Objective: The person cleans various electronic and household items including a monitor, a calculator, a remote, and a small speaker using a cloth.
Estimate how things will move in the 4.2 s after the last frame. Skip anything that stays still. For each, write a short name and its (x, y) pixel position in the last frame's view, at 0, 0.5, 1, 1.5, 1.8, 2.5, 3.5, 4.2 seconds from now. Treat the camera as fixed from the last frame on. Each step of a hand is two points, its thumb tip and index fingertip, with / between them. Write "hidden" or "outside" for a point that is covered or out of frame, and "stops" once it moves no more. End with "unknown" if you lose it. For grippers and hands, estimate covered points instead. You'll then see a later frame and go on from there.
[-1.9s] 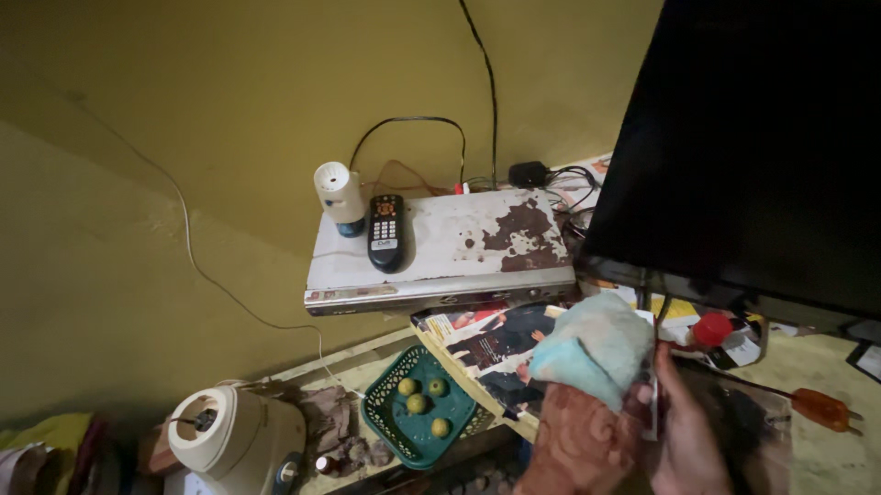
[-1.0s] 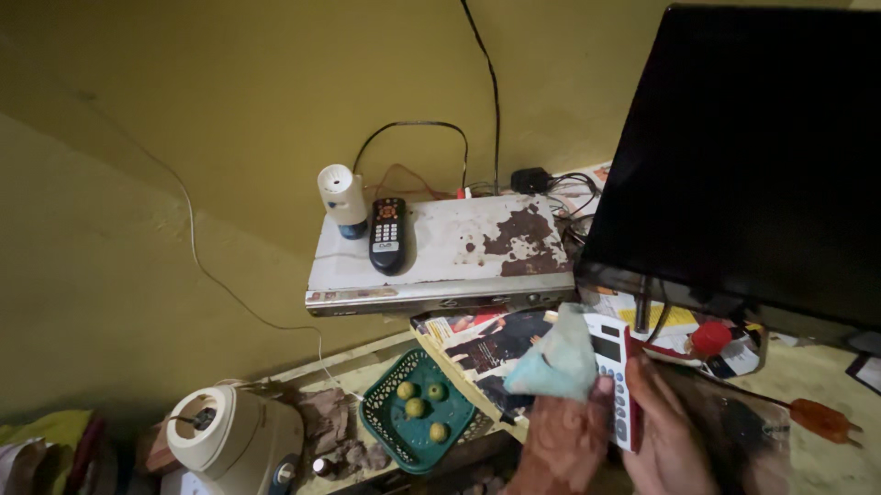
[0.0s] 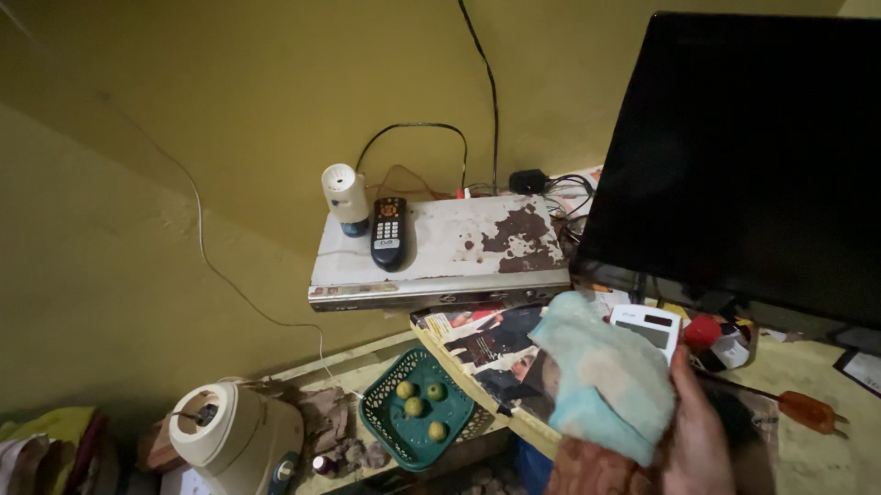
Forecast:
white calculator: (643, 351) (696, 385) (700, 392) (551, 326) (529, 330) (576, 339) (562, 329) (567, 331)
light blue cloth: (606, 375) (565, 340) (611, 414) (606, 409) (606, 409) (600, 388) (638, 389) (570, 401)
left hand: (633, 426)/(630, 391) (633, 363)/(607, 384) (625, 350)/(604, 341) (524, 291)/(550, 283) (474, 290)/(524, 274) (542, 317)/(570, 301) (505, 285)/(550, 265) (519, 292)/(563, 276)
right hand: (683, 354)/(642, 339) (762, 373)/(719, 347) (784, 376)/(723, 367) (655, 328)/(638, 336) (618, 384)/(636, 363) (585, 395)/(611, 340) (668, 378)/(669, 352) (597, 393)/(569, 375)

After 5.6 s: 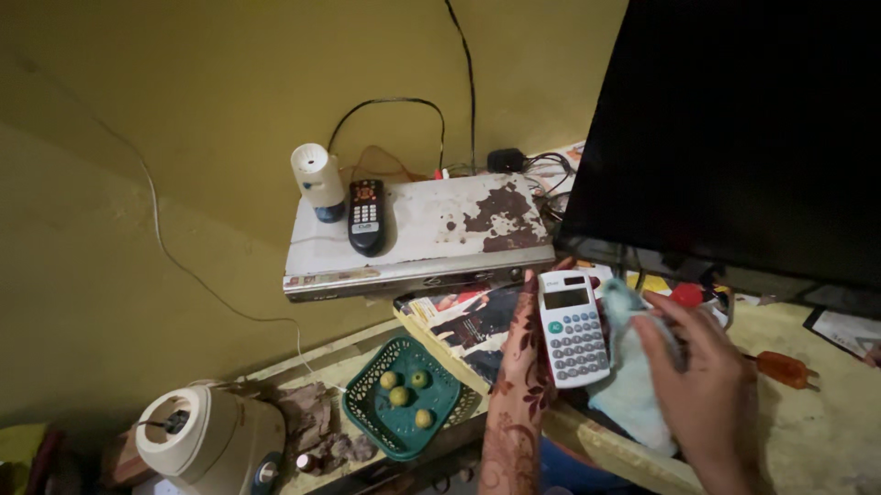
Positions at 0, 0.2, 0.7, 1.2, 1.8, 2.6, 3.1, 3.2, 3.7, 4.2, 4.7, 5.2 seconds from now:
white calculator: (574, 330) (571, 329) (574, 336) (597, 334) (598, 337) (583, 333) (596, 328) (589, 316) (563, 332) (568, 327) (568, 325) (575, 312)
light blue cloth: (630, 378) (575, 346) (639, 382) (589, 312) (604, 318) (644, 363) (647, 320) (658, 313) (635, 303) (578, 266) (660, 345) (595, 287)
left hand: (528, 275)/(570, 264) (534, 279)/(573, 266) (523, 279)/(569, 269) (556, 313)/(565, 284) (551, 285)/(589, 283) (538, 275)/(588, 268) (537, 315)/(572, 325) (528, 318)/(560, 315) (524, 331)/(535, 325) (530, 297)/(551, 291) (522, 290)/(562, 293) (527, 263)/(578, 246)
right hand: (639, 335)/(641, 315) (578, 349)/(577, 325) (640, 346)/(619, 327) (617, 323)/(589, 308) (623, 321)/(608, 311) (644, 316)/(625, 302) (584, 325)/(585, 293) (566, 339)/(565, 296) (573, 323)/(574, 272) (572, 310)/(569, 254) (568, 327)/(596, 281) (613, 327)/(588, 292)

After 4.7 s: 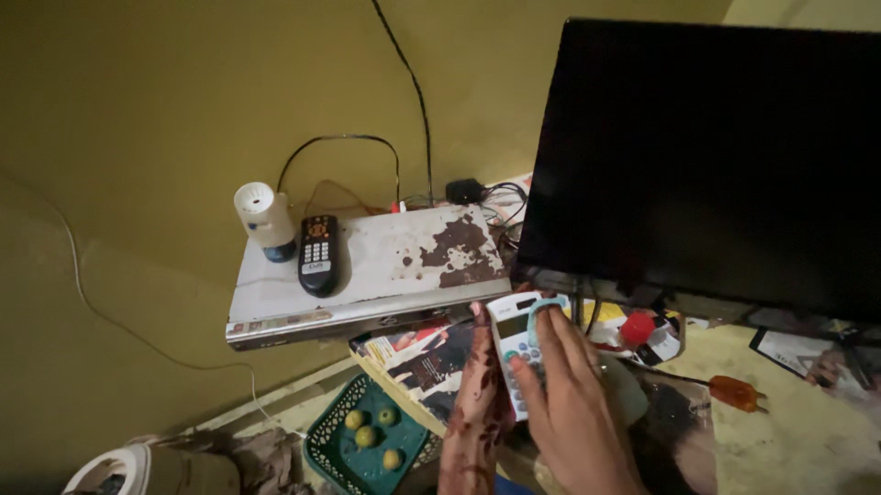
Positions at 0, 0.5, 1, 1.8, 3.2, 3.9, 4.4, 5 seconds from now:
white calculator: (522, 355) (523, 345) (514, 343) (529, 344) (512, 353) (502, 352) (505, 344) (489, 349)
light blue cloth: (606, 374) (542, 317) (577, 372) (541, 369) (574, 389) (538, 369) (532, 367) (529, 356)
left hand: (474, 322)/(515, 322) (472, 297)/(524, 276) (456, 295)/(512, 273) (465, 292)/(513, 273) (467, 289)/(518, 282) (454, 299)/(502, 282) (456, 296)/(502, 278) (435, 300)/(479, 278)
right hand: (516, 361)/(542, 311) (561, 357)/(535, 323) (598, 334)/(590, 312) (523, 357)/(527, 343) (590, 350)/(588, 332) (532, 370)/(518, 358) (548, 346)/(544, 320) (534, 405)/(523, 363)

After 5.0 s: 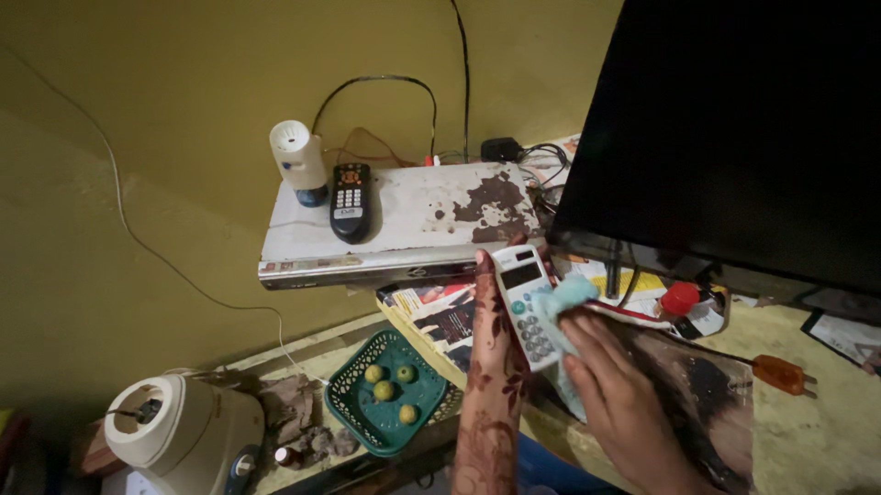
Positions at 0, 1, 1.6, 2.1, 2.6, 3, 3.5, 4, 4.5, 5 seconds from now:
white calculator: (530, 308) (465, 302) (441, 279) (422, 199) (415, 194) (402, 196) stops
light blue cloth: (564, 323) (554, 354) (554, 354) (554, 354) (554, 354) (554, 354) (554, 354) (593, 352) (785, 321) (789, 299)
left hand: (477, 256)/(521, 239) (388, 259)/(440, 229) (348, 261)/(401, 235) (363, 241)/(344, 212) (362, 236)/(355, 202) (374, 236)/(359, 201) (508, 331)/(508, 297) (574, 321)/(581, 289) (542, 249)/(554, 214) (571, 219)/(550, 172)
right hand: (569, 369)/(560, 327) (540, 305)/(539, 278) (485, 288)/(477, 259) (439, 207)/(445, 190) (427, 210)/(437, 186) (420, 214)/(429, 185) (565, 328)/(572, 302) (608, 376)/(611, 335) (864, 322)/(867, 291) (748, 271)/(746, 254)

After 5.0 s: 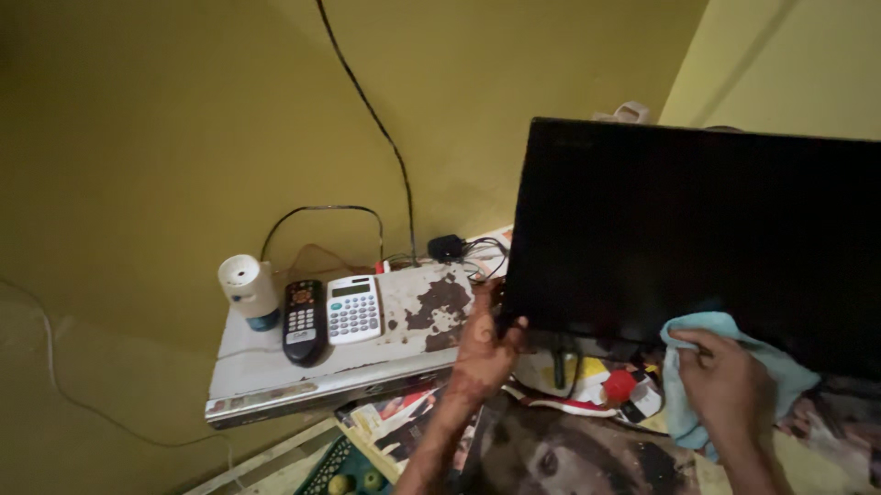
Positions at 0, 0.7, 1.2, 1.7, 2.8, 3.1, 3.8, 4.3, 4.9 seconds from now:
light blue cloth: (723, 378) (700, 281) (626, 189) (768, 211) (597, 193) (736, 208) (876, 203) outside outside
left hand: (517, 322)/(492, 278) (543, 257)/(479, 209) (525, 175)/(520, 146) (522, 153)/(523, 136) (510, 103)/(549, 101) (567, 138)/(568, 113) (808, 169)/(811, 96) outside/(818, 176) outside/(820, 179)
right hand: (683, 353)/(678, 336) (733, 269)/(736, 261) (539, 164)/(557, 102) (735, 171)/(740, 132) (538, 193)/(562, 150) (671, 198)/(734, 152) (786, 191)/(858, 126) outside outside

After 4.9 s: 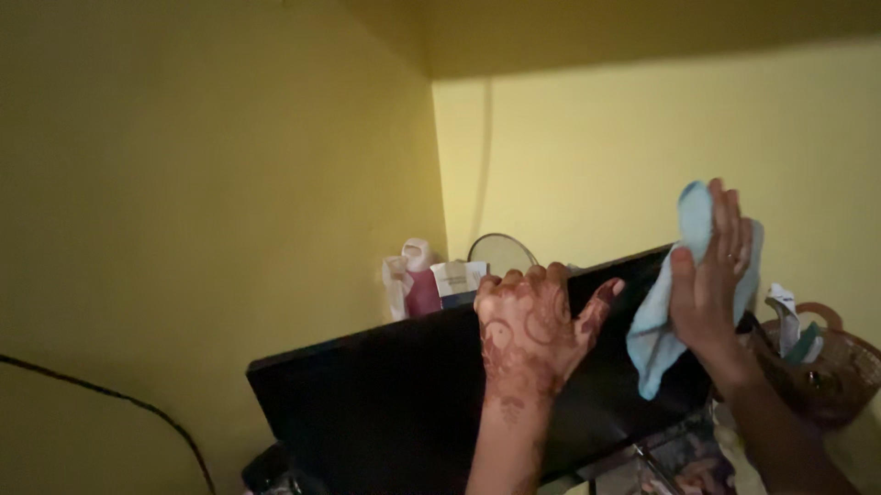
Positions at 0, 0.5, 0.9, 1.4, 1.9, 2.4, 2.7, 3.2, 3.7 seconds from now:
light blue cloth: (684, 289) (677, 343) (703, 277) (705, 290) (673, 338) (626, 348) (631, 368) (646, 389) (626, 443)
right hand: (677, 248)/(707, 191) (710, 305)/(751, 305) (736, 208)/(769, 179) (741, 238)/(779, 216) (709, 304)/(749, 313) (543, 352)/(605, 305) (583, 377)/(607, 322) (659, 368)/(703, 361) (634, 411)/(678, 404)

